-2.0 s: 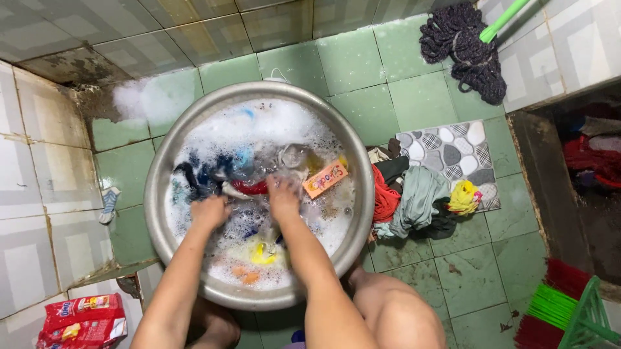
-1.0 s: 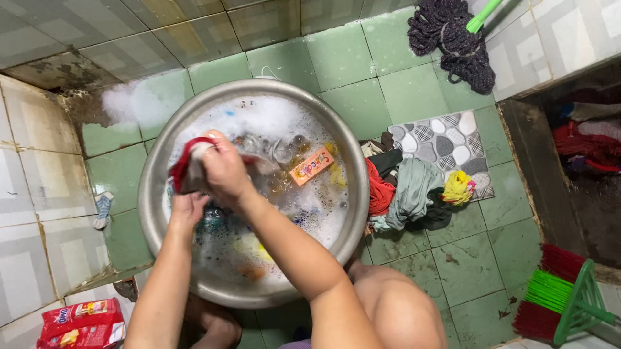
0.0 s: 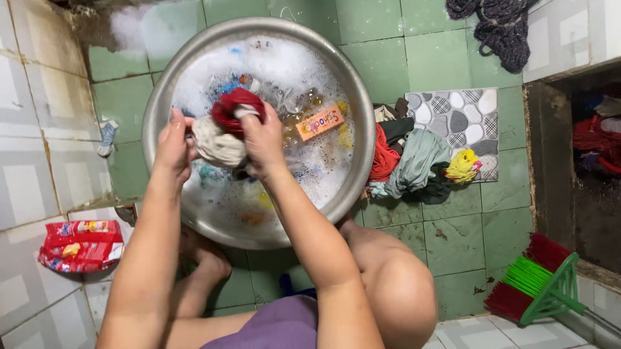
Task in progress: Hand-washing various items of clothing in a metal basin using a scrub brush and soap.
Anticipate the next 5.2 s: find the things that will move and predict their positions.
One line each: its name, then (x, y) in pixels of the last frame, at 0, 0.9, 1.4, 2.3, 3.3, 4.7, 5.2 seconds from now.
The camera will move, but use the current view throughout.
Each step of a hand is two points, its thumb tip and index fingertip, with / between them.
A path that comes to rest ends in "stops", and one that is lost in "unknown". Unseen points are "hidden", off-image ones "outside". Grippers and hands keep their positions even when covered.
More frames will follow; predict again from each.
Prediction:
red, beige and navy garment: (225, 126) (218, 149) (231, 152) (247, 146) (229, 110) (214, 165) (209, 148)
left hand: (169, 111)/(206, 124) (199, 136)/(225, 119) (214, 141)/(227, 137) (235, 165)/(229, 144) (203, 136)/(207, 138) (203, 139)/(218, 142) (183, 142)/(218, 136)
right hand: (239, 112)/(238, 100) (225, 185)/(218, 146) (229, 154)/(235, 146) (279, 135)/(282, 126) (231, 100)/(229, 94) (205, 203)/(195, 193) (204, 156)/(211, 140)

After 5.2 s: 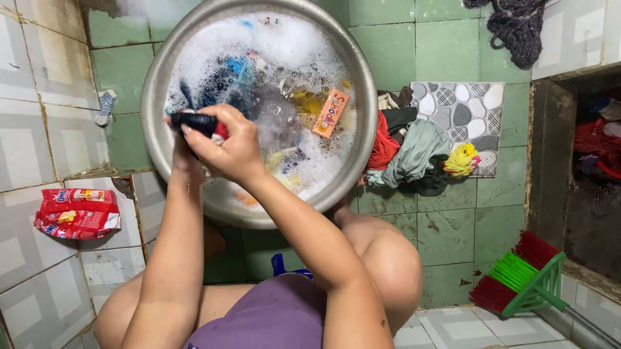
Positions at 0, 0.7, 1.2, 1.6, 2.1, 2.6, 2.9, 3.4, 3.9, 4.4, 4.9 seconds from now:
red, beige and navy garment: (197, 126) (195, 129) (228, 162) (248, 128) (248, 109) (238, 122) (236, 122) (253, 125) (188, 122) (180, 133) (184, 138)
left hand: (171, 118)/(209, 115) (167, 135)/(204, 110) (208, 134)/(224, 135) (187, 123)/(188, 123) (177, 124)/(175, 128) (218, 138)/(219, 137) (222, 133)/(218, 127) (209, 132)/(215, 130) (178, 116)/(181, 114) (173, 111)/(186, 105) (190, 134)/(212, 121)
right hand: (189, 134)/(198, 117) (175, 184)/(160, 153) (213, 123)/(222, 128) (266, 102)/(266, 105) (318, 60)/(315, 66) (265, 135)/(265, 126) (268, 137)/(266, 135) (255, 132)/(263, 127) (159, 133)/(172, 125) (178, 113)/(188, 64) (193, 162)/(171, 149)

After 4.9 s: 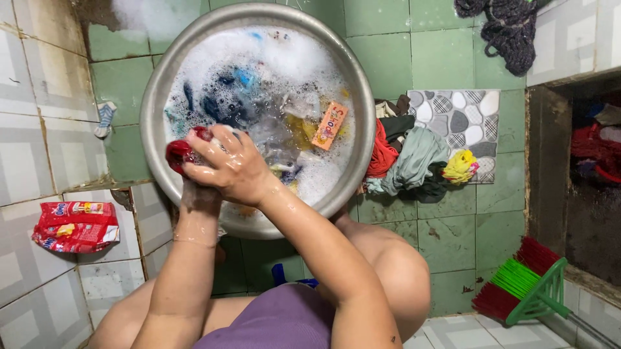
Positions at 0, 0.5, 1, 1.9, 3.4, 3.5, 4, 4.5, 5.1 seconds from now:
red, beige and navy garment: (192, 150) (232, 135) (246, 112) (176, 107) (221, 122) (215, 117) (164, 112) (244, 111) (233, 125)
orange scrub brush: (329, 125) (329, 125) (329, 125) (329, 125) (294, 119) (267, 100) (265, 73) (311, 19) (283, 93)
left hand: (197, 146)/(218, 132) (195, 132)/(223, 120) (122, 135)/(150, 131) (136, 91)/(136, 85) (165, 100)/(173, 93) (161, 96)/(171, 92) (63, 86)/(85, 70) (173, 111)/(178, 113) (172, 121)/(189, 121)
right hand: (202, 174)/(181, 162) (239, 143)/(254, 101) (288, 110)/(280, 97) (197, 104)/(199, 84) (309, 130)/(309, 115) (275, 130)/(274, 108) (266, 98)/(262, 64) (300, 35)/(317, 31) (277, 99)/(270, 95)

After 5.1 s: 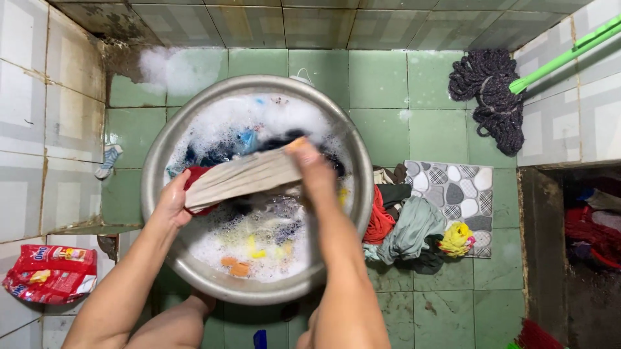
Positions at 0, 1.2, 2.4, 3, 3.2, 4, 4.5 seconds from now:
red, beige and navy garment: (247, 175) (282, 172) (244, 175) (275, 179) (242, 171) (258, 184) (231, 195)
orange scrub brush: (303, 155) (246, 183) (293, 148) (208, 183) (283, 149) (307, 152) (337, 147)
left hand: (191, 168)/(207, 169) (208, 172)/(233, 179) (171, 170)/(189, 174) (233, 199)/(235, 177) (215, 193)/(221, 175) (188, 177)/(202, 176) (133, 192)/(157, 189)
right hand: (293, 157)/(287, 152) (266, 168)/(265, 170) (283, 168)/(288, 162) (232, 202)/(205, 152) (298, 192)/(257, 97) (297, 159)/(303, 158) (253, 181)/(276, 145)

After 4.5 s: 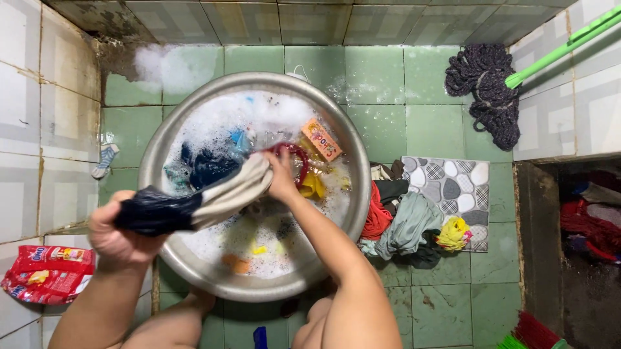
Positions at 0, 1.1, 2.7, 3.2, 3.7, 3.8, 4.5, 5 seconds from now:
red, beige and navy garment: (225, 196) (185, 179) (179, 185) (255, 148) (458, 151) (452, 147) (413, 119) (413, 119)
dark blue garment: (210, 167) (210, 167) (210, 167) (210, 167) (210, 167) (210, 167) (224, 192) (178, 186)
left hand: (126, 195)/(149, 191) (166, 167)/(200, 161) (198, 172)/(184, 169) (193, 164)/(197, 162) (198, 176)/(194, 172) (196, 178)/(192, 172) (214, 197)/(214, 189) (124, 185)/(134, 182)
right hand: (247, 181)/(269, 145) (178, 226)/(166, 193) (168, 214)/(162, 201) (274, 133)/(281, 137) (411, 148)/(425, 143) (394, 152)/(408, 146) (243, 195)/(237, 185) (222, 190)/(227, 154)

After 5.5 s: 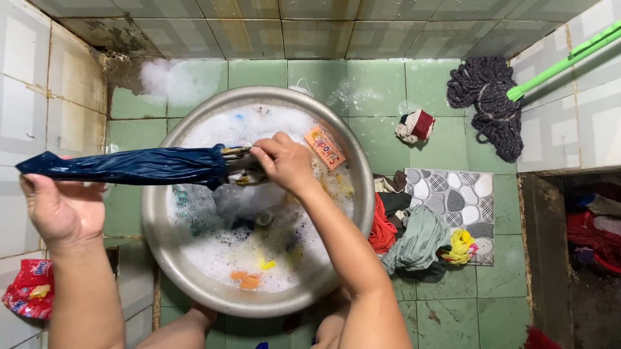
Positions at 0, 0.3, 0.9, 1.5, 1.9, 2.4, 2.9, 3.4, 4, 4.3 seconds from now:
dark blue garment: (146, 166) (208, 167) (260, 179) (200, 188) (171, 182) (175, 201) (243, 168) (242, 176) (172, 188) (168, 204)
left hand: (32, 175)/(50, 175) (95, 156)/(111, 158) (161, 167)/(175, 166) (188, 171)/(203, 172) (151, 170)/(175, 165) (172, 177)/(194, 182) (207, 187)/(198, 169) (196, 180)/(206, 180) (132, 179)/(168, 152) (162, 185)/(184, 173)
right hand: (250, 155)/(254, 148) (269, 144)/(267, 147) (282, 211)/(286, 200) (211, 149)/(213, 163) (163, 194)/(175, 163) (179, 211)/(182, 206) (266, 168)/(269, 161) (238, 168)/(246, 170) (191, 175)/(198, 158) (163, 228)/(149, 218)

